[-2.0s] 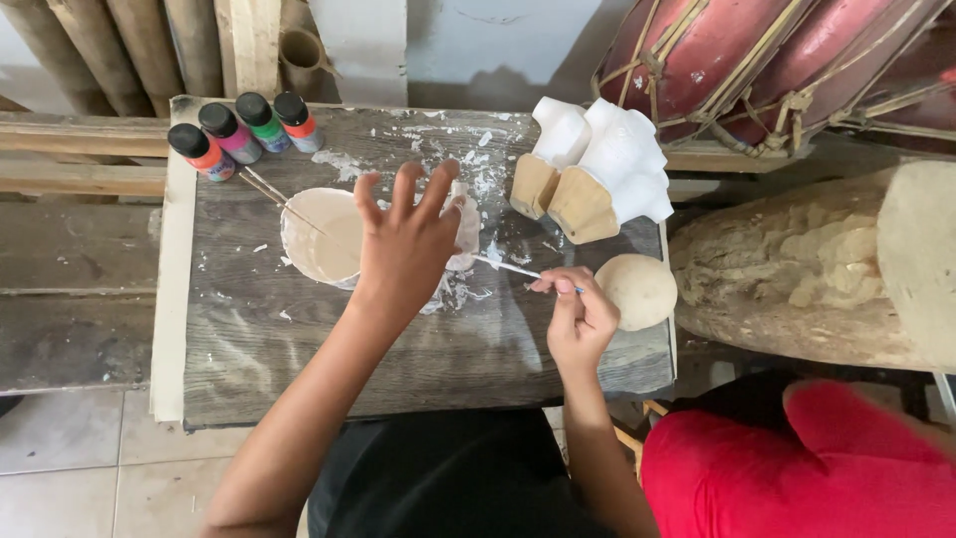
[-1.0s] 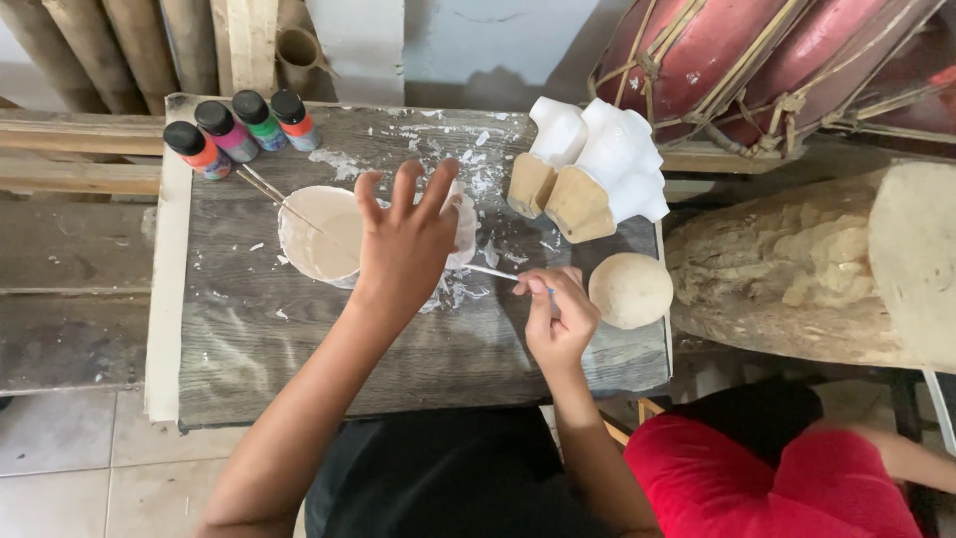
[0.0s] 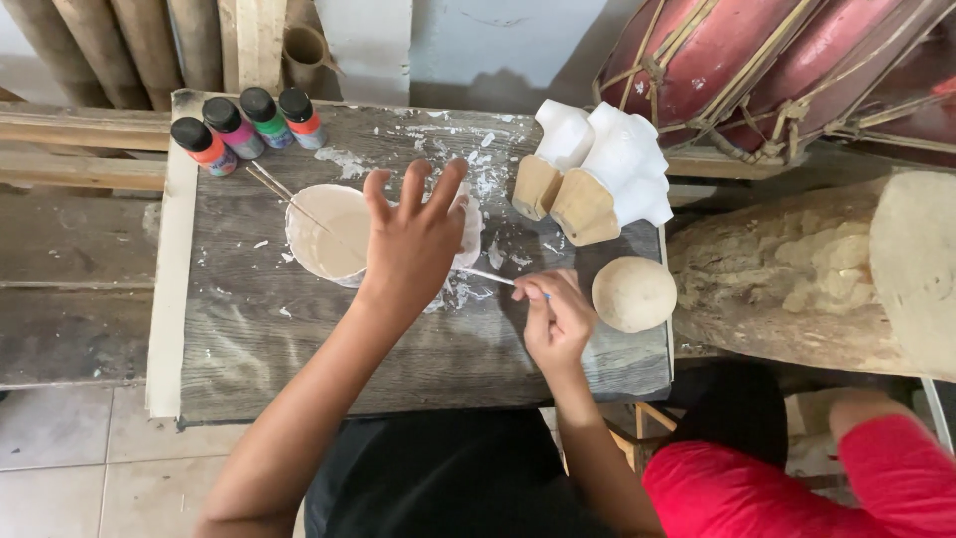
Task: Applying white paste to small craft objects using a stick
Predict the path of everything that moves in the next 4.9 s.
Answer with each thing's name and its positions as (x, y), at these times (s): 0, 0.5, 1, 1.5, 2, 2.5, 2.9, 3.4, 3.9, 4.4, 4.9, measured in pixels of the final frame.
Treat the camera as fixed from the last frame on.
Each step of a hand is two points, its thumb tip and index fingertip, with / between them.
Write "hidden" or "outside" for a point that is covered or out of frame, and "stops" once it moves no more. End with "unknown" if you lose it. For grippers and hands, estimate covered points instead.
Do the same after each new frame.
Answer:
thin paintbrush with blue end: (500, 279) (491, 285) (481, 294) (483, 292) (503, 282) (489, 291) (508, 280) (507, 278) (503, 287) (507, 283) (521, 261)
left hand: (448, 248)/(456, 212) (455, 237)/(455, 212) (457, 246)/(457, 216) (462, 237)/(461, 217) (460, 237)/(457, 215) (460, 236)/(457, 214) (458, 241)/(454, 218) (458, 226)/(455, 210) (458, 206)/(451, 212) (449, 205)/(446, 214) (459, 211)/(454, 214)
right hand: (530, 280)/(513, 284) (515, 292)/(503, 297) (501, 302)/(490, 308) (501, 301)/(493, 303) (528, 302)/(511, 299) (510, 303)/(500, 303) (537, 296)/(522, 292) (538, 304)/(520, 294) (526, 301)/(511, 297) (534, 293)/(517, 292) (551, 268)/(529, 266)

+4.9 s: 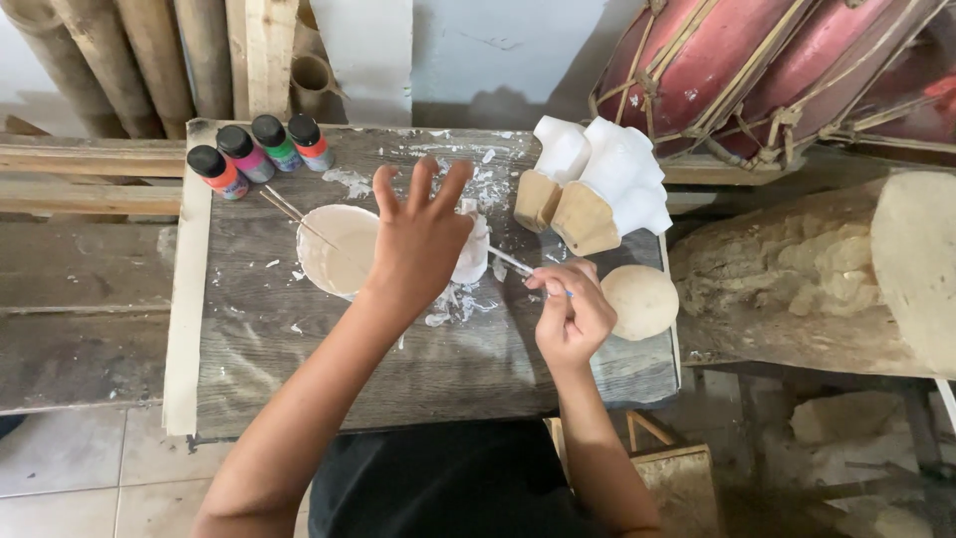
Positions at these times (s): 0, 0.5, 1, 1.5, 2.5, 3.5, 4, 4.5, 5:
thin paintbrush with blue end: (523, 269) (532, 274) (561, 297) (563, 297) (546, 309) (538, 304) (542, 316) (546, 329) (550, 344)
white-coated carved puppet head: (471, 250) (472, 249) (451, 242) (442, 236) (420, 217) (401, 240) (426, 239) stops
round wooden piece: (639, 302) (639, 302) (639, 302) (639, 302) (639, 302) (639, 302) (639, 302) (639, 302) (625, 288)
left hand: (462, 223)/(458, 227) (460, 273)/(462, 229) (425, 270)/(423, 237) (416, 263)/(407, 237) (433, 251)/(449, 220) (460, 251)/(462, 201) (598, 288)/(582, 219) (633, 345)/(617, 263) (610, 258)/(608, 255)
right hand: (552, 275)/(531, 274) (568, 284)/(545, 281) (611, 312)/(584, 309) (609, 314)/(588, 311) (591, 314)/(570, 314) (578, 306)/(557, 309) (571, 318)/(555, 333) (563, 349)/(549, 351) (571, 356)/(553, 351)

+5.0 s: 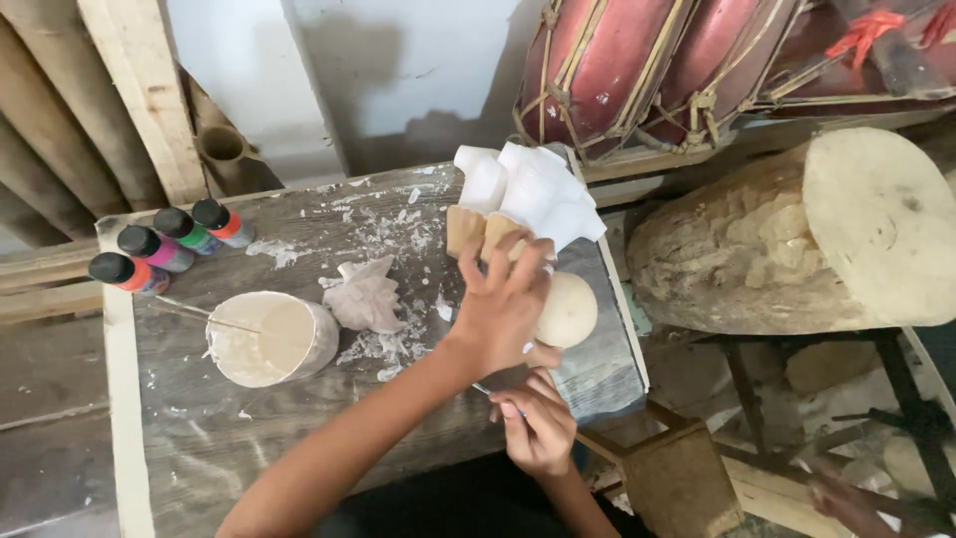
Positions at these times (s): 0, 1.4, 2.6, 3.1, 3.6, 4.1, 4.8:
thin paintbrush with blue end: (485, 392) (514, 381) (519, 326) (472, 290) (447, 290) (495, 307) (526, 329)
round wooden piece: (563, 309) (361, 277) (423, 349) (412, 366) (413, 361) (406, 333) (393, 336)
left hand: (537, 288)/(535, 285) (328, 344)/(348, 261) (444, 371)/(385, 354) (442, 413)/(370, 379) (440, 404)/(369, 372) (430, 376)/(369, 359) (426, 385)/(362, 368)
right hand: (507, 402)/(492, 397) (551, 394)/(532, 387) (579, 306)/(549, 323) (518, 278)/(501, 288) (468, 263)/(461, 278) (535, 274)/(515, 299) (573, 303)/(548, 324)

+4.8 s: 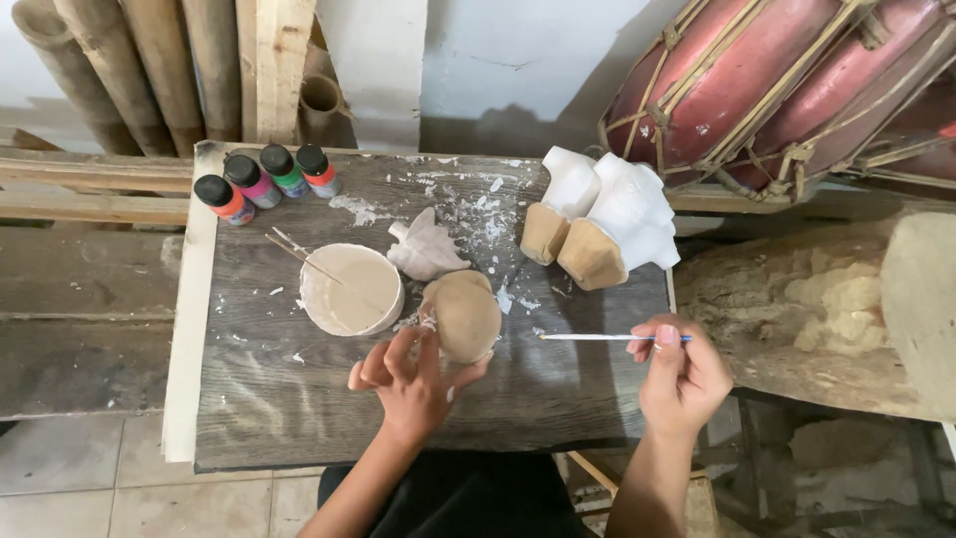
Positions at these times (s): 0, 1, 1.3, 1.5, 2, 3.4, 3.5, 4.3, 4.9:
thin paintbrush with blue end: (612, 338) (554, 326) (512, 293) (390, 288) hidden (546, 314) (554, 307) (555, 301) (561, 301)
round wooden piece: (462, 315) (474, 321) (476, 325) (469, 338) (478, 343) (475, 321) stops
left hand: (493, 369)/(432, 339) (498, 367)/(438, 332) (499, 363)/(446, 314) (495, 366)/(440, 322) (498, 369)/(447, 321) (494, 363)/(444, 308) (494, 362)/(443, 307) (494, 360)/(445, 311) (500, 360)/(452, 306)
right hand: (671, 324)/(635, 338) (605, 312)/(577, 323) (568, 292)/(541, 292) (421, 278)/(405, 278) (359, 286)/(373, 289) (603, 294)/(573, 312) (617, 295)/(584, 309) (611, 281)/(583, 300) (619, 284)/(589, 301)

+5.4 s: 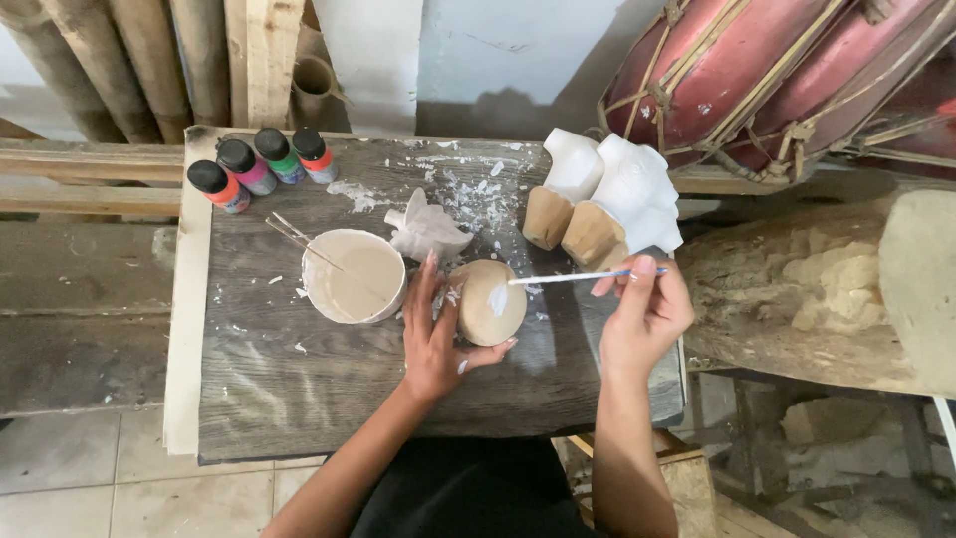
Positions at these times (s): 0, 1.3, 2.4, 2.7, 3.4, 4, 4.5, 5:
thin paintbrush with blue end: (586, 276) (558, 292) (550, 322) (554, 323) (562, 315) (564, 318) (573, 310) (596, 303)
left hand: (516, 336)/(463, 287) (510, 324)/(463, 267) (509, 330)/(457, 273) (508, 328)/(453, 282) (507, 327)/(460, 274) (509, 330)/(464, 272) (511, 332)/(472, 271) (505, 343)/(462, 279)
right hand: (646, 257)/(616, 277) (623, 285)/(594, 295) (599, 346)/(584, 336) (606, 347)/(591, 336) (624, 330)/(609, 324) (627, 317)/(604, 317) (633, 310)/(605, 314) (665, 303)/(636, 309)

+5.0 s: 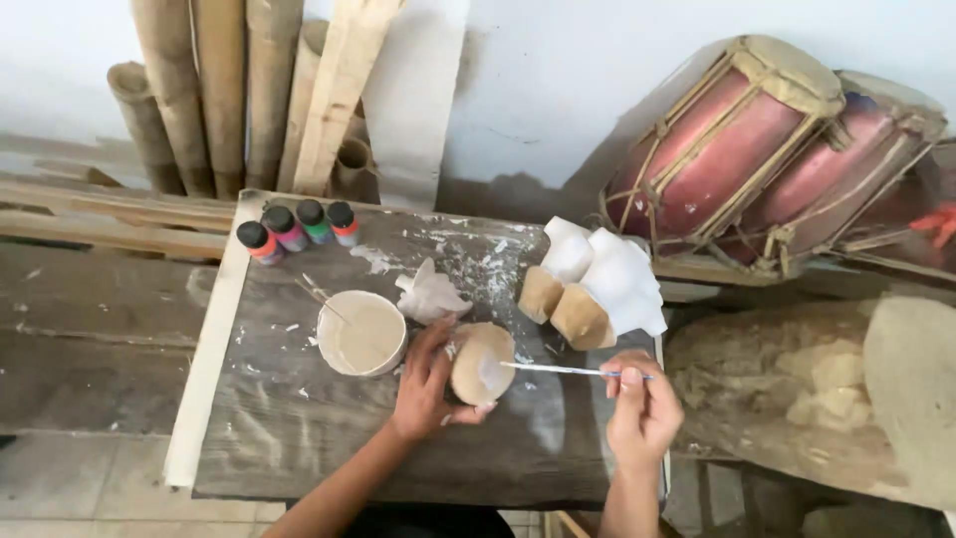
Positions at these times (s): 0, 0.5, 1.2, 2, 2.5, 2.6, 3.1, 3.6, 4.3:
thin paintbrush with blue end: (574, 371) (578, 362) (570, 363) (559, 337) (475, 337) (459, 337) (385, 336) (540, 344) (536, 342)
right hand: (633, 371)/(610, 376) (642, 354)/(619, 362) (631, 352)/(605, 361) (611, 355)/(590, 344) (374, 334)/(375, 330) (363, 335)/(369, 332) (403, 320)/(399, 323) (589, 325)/(569, 334) (579, 327)/(559, 338)

